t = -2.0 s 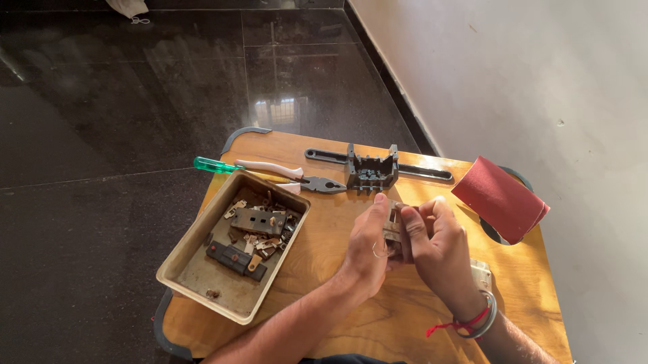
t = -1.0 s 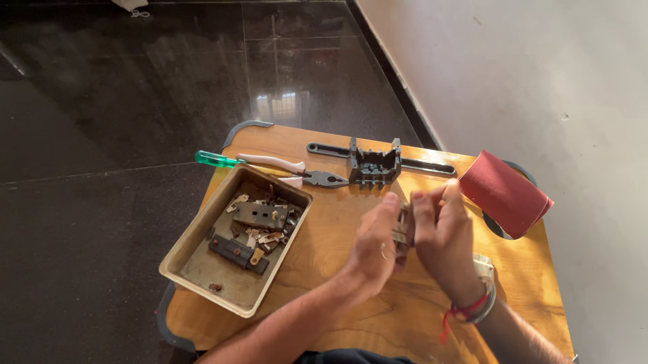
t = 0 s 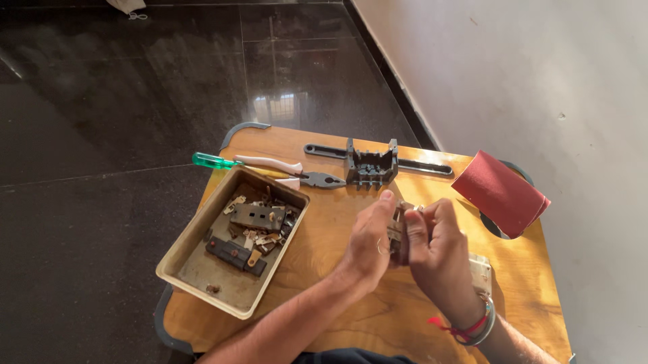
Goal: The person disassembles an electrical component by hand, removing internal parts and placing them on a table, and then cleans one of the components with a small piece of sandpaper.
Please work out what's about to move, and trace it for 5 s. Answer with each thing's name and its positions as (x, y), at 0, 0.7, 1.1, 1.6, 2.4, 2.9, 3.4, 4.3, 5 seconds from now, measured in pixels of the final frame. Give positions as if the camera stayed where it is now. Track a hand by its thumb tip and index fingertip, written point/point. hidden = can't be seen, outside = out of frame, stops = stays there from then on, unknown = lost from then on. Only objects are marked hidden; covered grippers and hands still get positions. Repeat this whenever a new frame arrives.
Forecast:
beige coil block with thin wires: (396, 229) (400, 228) (392, 222) (389, 218) (388, 216) (380, 215) (386, 221) (407, 229) (413, 224)
small folded piece of sandpaper: (404, 241) (409, 227) (396, 253) (397, 236) (398, 225) (389, 230) (394, 220) (416, 205) (418, 200)
left hand: (385, 195)/(405, 217) (384, 193)/(401, 219) (377, 187)/(400, 206) (373, 185)/(400, 205) (370, 184)/(395, 205) (361, 186)/(389, 205) (371, 189)/(393, 215) (394, 203)/(406, 230) (401, 212)/(409, 233)
right hand: (416, 205)/(424, 214) (412, 202)/(422, 215) (406, 213)/(415, 225) (403, 211)/(414, 220) (399, 199)/(408, 209) (397, 197)/(407, 207) (404, 191)/(412, 201) (428, 183)/(437, 195) (428, 184)/(437, 196)

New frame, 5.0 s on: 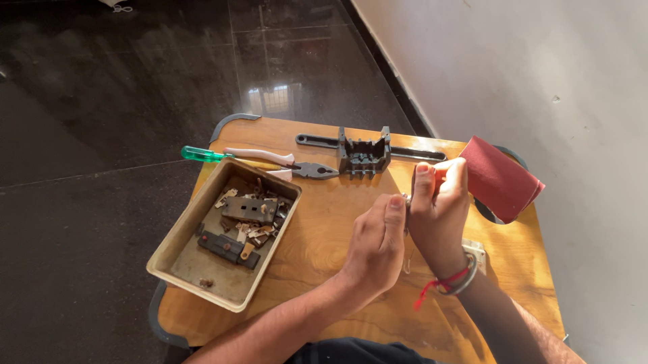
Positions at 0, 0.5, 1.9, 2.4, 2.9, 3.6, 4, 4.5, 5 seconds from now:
beige coil block with thin wires: (407, 210) (403, 209) (384, 200) (382, 205) (381, 208) (385, 203) (380, 210) (385, 210) (381, 204)
small folded piece of sandpaper: (413, 185) hidden (409, 223) (395, 229) (390, 224) (394, 213) (389, 220) (397, 236) (392, 232)
left hand: (394, 198)/(404, 219) (390, 191)/(402, 211) (365, 172)/(395, 192) (363, 174)/(389, 193) (362, 173)/(389, 193) (365, 172)/(395, 190) (357, 173)/(387, 190) (363, 179)/(393, 198) (358, 177)/(391, 195)
right hand: (422, 168)/(432, 181) (419, 171)/(430, 181) (406, 201)/(406, 209) (395, 197)/(406, 208) (394, 199)/(406, 213) (394, 189)/(406, 203) (390, 197)/(402, 211) (393, 209)/(406, 221) (394, 201)/(407, 212)

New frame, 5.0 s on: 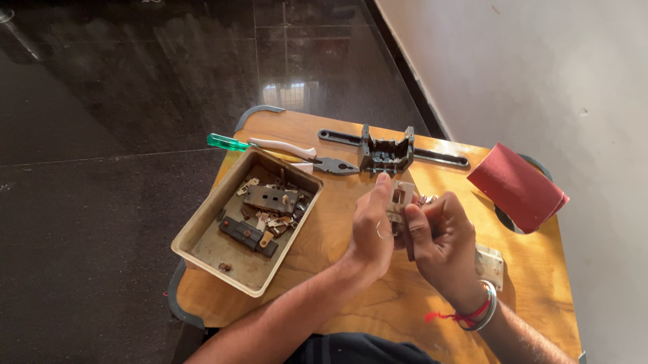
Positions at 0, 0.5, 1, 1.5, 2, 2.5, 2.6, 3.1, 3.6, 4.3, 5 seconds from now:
beige coil block with thin wires: (399, 207) (402, 210) (399, 200) (404, 205) (405, 204) (411, 224) (411, 217) (408, 195) (406, 205) (404, 207) (400, 209)
small folded piece of sandpaper: (409, 236) (409, 216) (406, 234) (428, 222) (450, 210) (429, 217) (438, 215) (416, 226) (415, 213) (412, 213) (408, 222)
left hand: (379, 179)/(409, 199) (386, 180)/(405, 210) (377, 173)/(405, 195) (389, 171)/(417, 204) (384, 173)/(421, 202) (394, 174)/(417, 206) (388, 169)/(416, 196) (387, 177)/(423, 186) (385, 182)/(415, 187) (381, 180)/(412, 192) (378, 183)/(410, 194)
right hand: (413, 204)/(424, 217) (417, 190)/(428, 206) (410, 203)/(422, 216) (432, 213)/(441, 218) (459, 192)/(458, 196) (435, 213)/(437, 210) (441, 205)/(439, 194) (424, 203)/(421, 206) (418, 192)/(434, 195) (413, 193)/(428, 199) (410, 204)/(424, 211)

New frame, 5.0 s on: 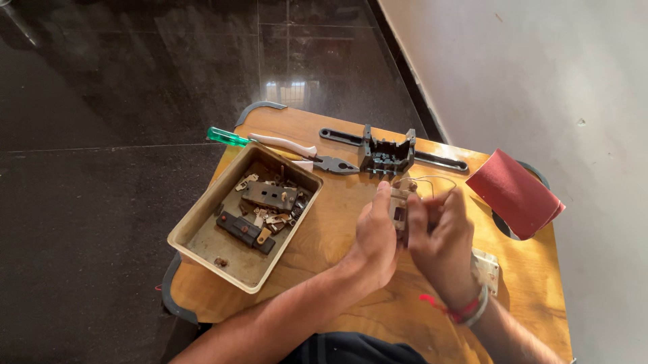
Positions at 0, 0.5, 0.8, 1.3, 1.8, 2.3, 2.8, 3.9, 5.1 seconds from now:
beige coil block with thin wires: (400, 209) (404, 203) (398, 201) (401, 205) (400, 211) (398, 203) (395, 202) (430, 204) (418, 199)
small folded piece of sandpaper: (408, 222) (413, 218) (403, 223) (403, 234) (410, 216) (400, 238) (398, 228) (445, 220) (431, 208)
left hand: (378, 183)/(411, 195) (378, 182)/(410, 192) (378, 183)/(413, 193) (378, 182)/(411, 198) (376, 186)/(408, 198) (374, 179)/(408, 193) (373, 177)/(409, 197) (417, 202)/(432, 187) (405, 192)/(421, 175)
right hand: (410, 205)/(424, 212) (412, 200)/(429, 207) (408, 205)/(424, 212) (409, 207)/(423, 217) (415, 196)/(427, 206) (407, 210)/(421, 221) (402, 205)/(419, 215) (456, 193)/(459, 200) (427, 210)/(429, 191)

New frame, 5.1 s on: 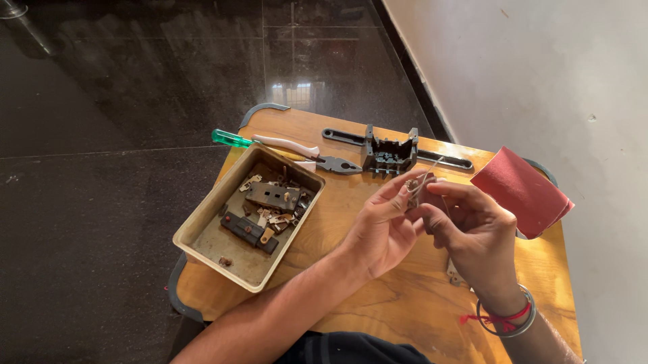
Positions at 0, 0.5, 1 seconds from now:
small folded piece of sandpaper: (432, 205) (430, 200) (460, 179)
right hand: (428, 207)/(431, 188) (428, 217)/(423, 191) (480, 179)/(466, 175)

